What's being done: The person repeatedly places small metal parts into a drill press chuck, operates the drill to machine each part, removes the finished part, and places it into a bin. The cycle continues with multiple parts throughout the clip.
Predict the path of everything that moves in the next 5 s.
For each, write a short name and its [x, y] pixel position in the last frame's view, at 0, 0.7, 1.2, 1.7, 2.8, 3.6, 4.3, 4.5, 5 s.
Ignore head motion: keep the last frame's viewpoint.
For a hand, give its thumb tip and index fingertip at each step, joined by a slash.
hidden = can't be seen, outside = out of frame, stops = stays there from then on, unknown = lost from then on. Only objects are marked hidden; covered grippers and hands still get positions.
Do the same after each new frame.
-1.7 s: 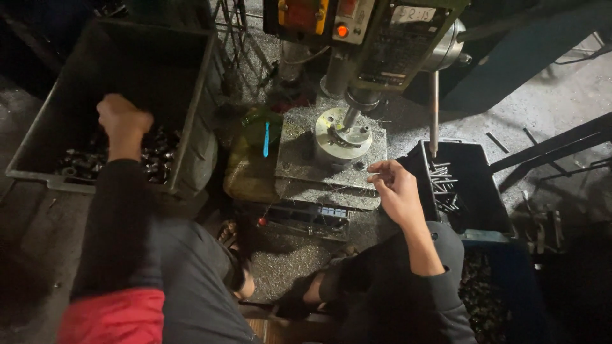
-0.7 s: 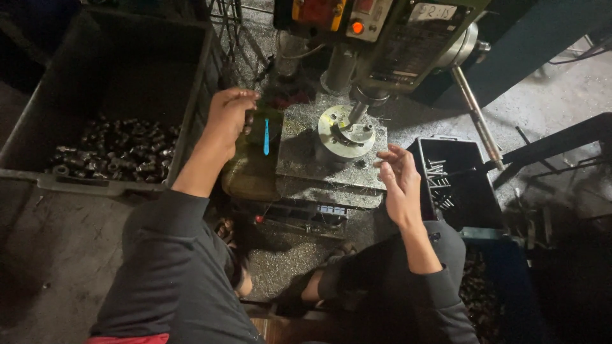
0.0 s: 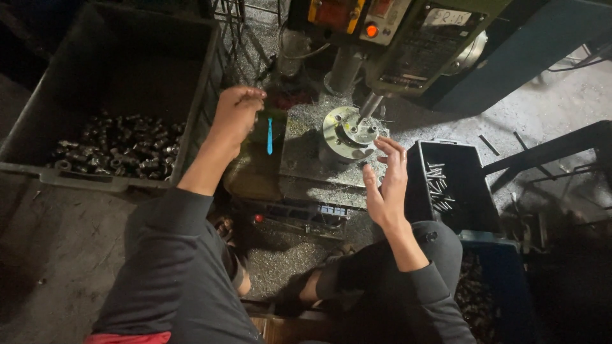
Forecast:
curved fixture clamp plate: [358, 135] [360, 137] [378, 145] stops
small metal fitting: hidden [356, 128] [353, 128] [351, 127] [364, 143] [466, 190] hidden hidden hidden
small metal fitting: [255, 115] hidden hidden hidden hidden [358, 124] [354, 129] stops
left hand: [258, 103]/[265, 96] [322, 147]/[348, 132] [347, 136]/[351, 122] [350, 138]/[346, 134] [370, 155]/[367, 140] [361, 137]/[365, 104] [354, 134]/[354, 125] [350, 132]/[352, 123] [351, 129]/[361, 126]
right hand: [366, 166]/[373, 144] [355, 185]/[352, 179] [359, 182]/[374, 174] [366, 184]/[364, 177] [391, 168]/[382, 169] [448, 181]/[460, 173] [383, 156]/[394, 143] [383, 157]/[394, 143] [370, 160]/[391, 136]

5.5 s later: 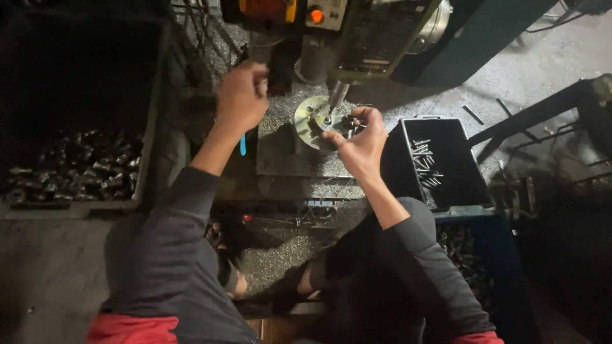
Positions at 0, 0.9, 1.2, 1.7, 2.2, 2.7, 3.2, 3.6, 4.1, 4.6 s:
blue toothbrush: [243, 143] [223, 124] [222, 111] [295, 136] [311, 129] [288, 113] [221, 110] [235, 116] [235, 126] [235, 126]
drill press feed handle: hidden hidden hidden hidden hidden [468, 75] [450, 91] [423, 82] stops
curved fixture clamp plate: [340, 127] [332, 117] stops
left hand: [262, 87]/[266, 74] [227, 152]/[224, 138] [221, 151]/[215, 122] [284, 159]/[290, 152] [303, 157]/[305, 130] [280, 153]/[281, 114] [224, 148]/[201, 107] [233, 142]/[211, 112] [117, 69]/[94, 73] [112, 113]/[102, 111]
right hand: [322, 131]/[353, 115] [378, 118]/[386, 114] [385, 116]/[388, 113] unknown

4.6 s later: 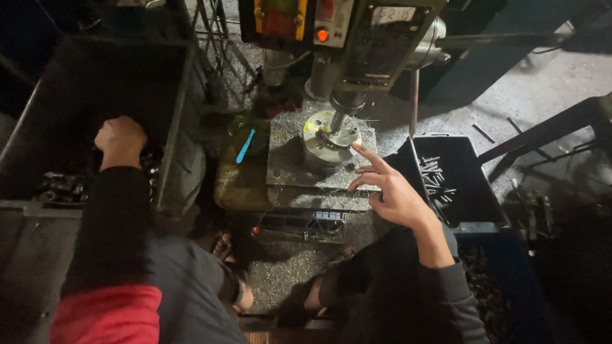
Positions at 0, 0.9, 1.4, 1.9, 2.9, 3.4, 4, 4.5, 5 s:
curved fixture clamp plate: [338, 138] [338, 138] [338, 138] [338, 138] [354, 150] [356, 154] stops
small metal fitting: [334, 142] [334, 142] [334, 142] [334, 142] [334, 142] [334, 142] [321, 137] [331, 179] [426, 185]
small metal fitting: hidden hidden hidden hidden [315, 141] [310, 135] [316, 132] [321, 130] [312, 123]
left hand: [137, 137]/[128, 135] [141, 133]/[141, 133] [229, 88]/[234, 86] unknown
right hand: [378, 197]/[349, 195] [374, 194]/[359, 184] [378, 192]/[367, 181] [377, 190]/[371, 177] [355, 164]/[361, 133] [347, 183]/[349, 176] [339, 179]/[347, 170] [342, 176]/[340, 172] [430, 169]/[432, 175]

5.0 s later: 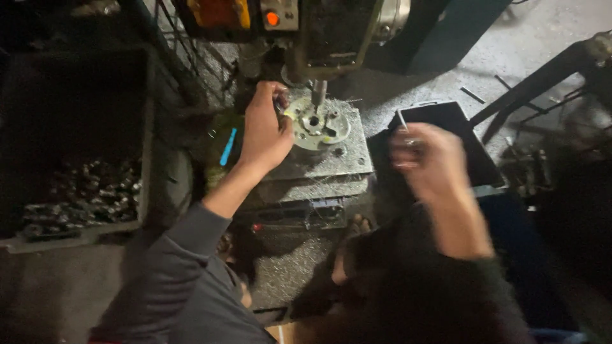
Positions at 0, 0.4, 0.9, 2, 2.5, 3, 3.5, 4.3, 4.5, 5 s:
thin metal pin: [402, 119] [392, 123] [380, 127] [341, 125] hidden hidden hidden hidden hidden hidden
small metal fitting: [282, 101] [308, 113] [305, 118] [303, 122] [308, 124] [306, 119] [305, 113] [306, 121] stops
left hand: [287, 119]/[288, 94] [314, 122]/[307, 81] [308, 126]/[304, 93] [305, 120]/[310, 117] [312, 131]/[302, 119] [309, 128]/[302, 109] [312, 126]/[302, 116] [310, 127]/[305, 117] [310, 128]/[306, 115] [309, 125]/[300, 115]
right hand: [409, 131]/[413, 137] [505, 243]/[516, 249] [381, 134]/[382, 124] [345, 145]/[344, 126] [332, 170]/[338, 171] [312, 177]/[333, 159] [318, 177]/[335, 155] [318, 177]/[334, 157] [313, 180]/[330, 157] [307, 183]/[327, 165]

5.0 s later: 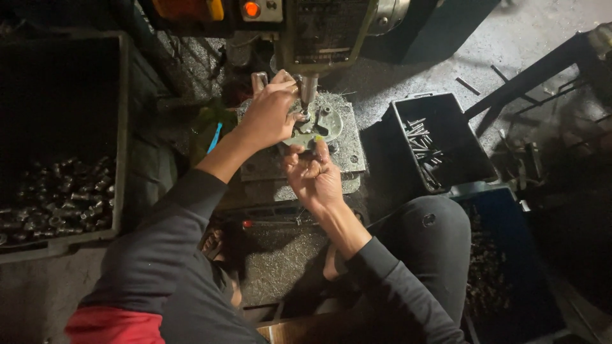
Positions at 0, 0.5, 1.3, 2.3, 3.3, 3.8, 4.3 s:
blue toothbrush: [215, 137] [215, 137] [215, 137] [210, 127] [197, 117] [228, 129] [292, 134]
curved fixture clamp plate: [331, 123] [331, 123] [328, 123] [306, 115] [313, 111] stops
left hand: [305, 119]/[295, 108] [301, 117]/[297, 108] [287, 106]/[295, 89] [226, 155]/[207, 125] [204, 154]/[194, 128] [227, 158]/[230, 129] [287, 152]/[289, 127]
right hand: [302, 180]/[323, 162] [311, 177]/[327, 152] [326, 132]/[339, 107] [303, 128]/[321, 103] [335, 106]/[348, 92] unknown

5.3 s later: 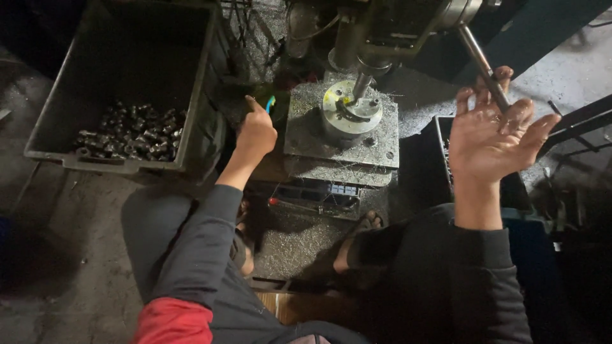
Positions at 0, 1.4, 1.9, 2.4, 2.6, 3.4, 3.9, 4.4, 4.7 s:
drill press feed handle: [484, 69] [445, 53] [445, 53] [445, 53] [445, 53] [445, 53] [445, 53] hidden hidden
small metal fitting: hidden hidden hidden [241, 68] [258, 89] [282, 92] [301, 103] hidden hidden
left hand: [272, 130]/[248, 96] [158, 99]/[147, 98] [162, 56]/[165, 49] [237, 59]/[250, 42] [266, 78]/[277, 71] [288, 99]/[296, 97] [303, 106]/[310, 101] [320, 121]/[360, 113] [310, 97]/[317, 69]
right hand: [552, 120]/[510, 120] [377, 165]/[357, 158] [370, 164]/[357, 158] [366, 165]/[364, 141] [369, 159]/[372, 135] [375, 157]/[394, 129] [374, 151]/[385, 131] [368, 141]/[373, 115] [384, 112]/[404, 81]

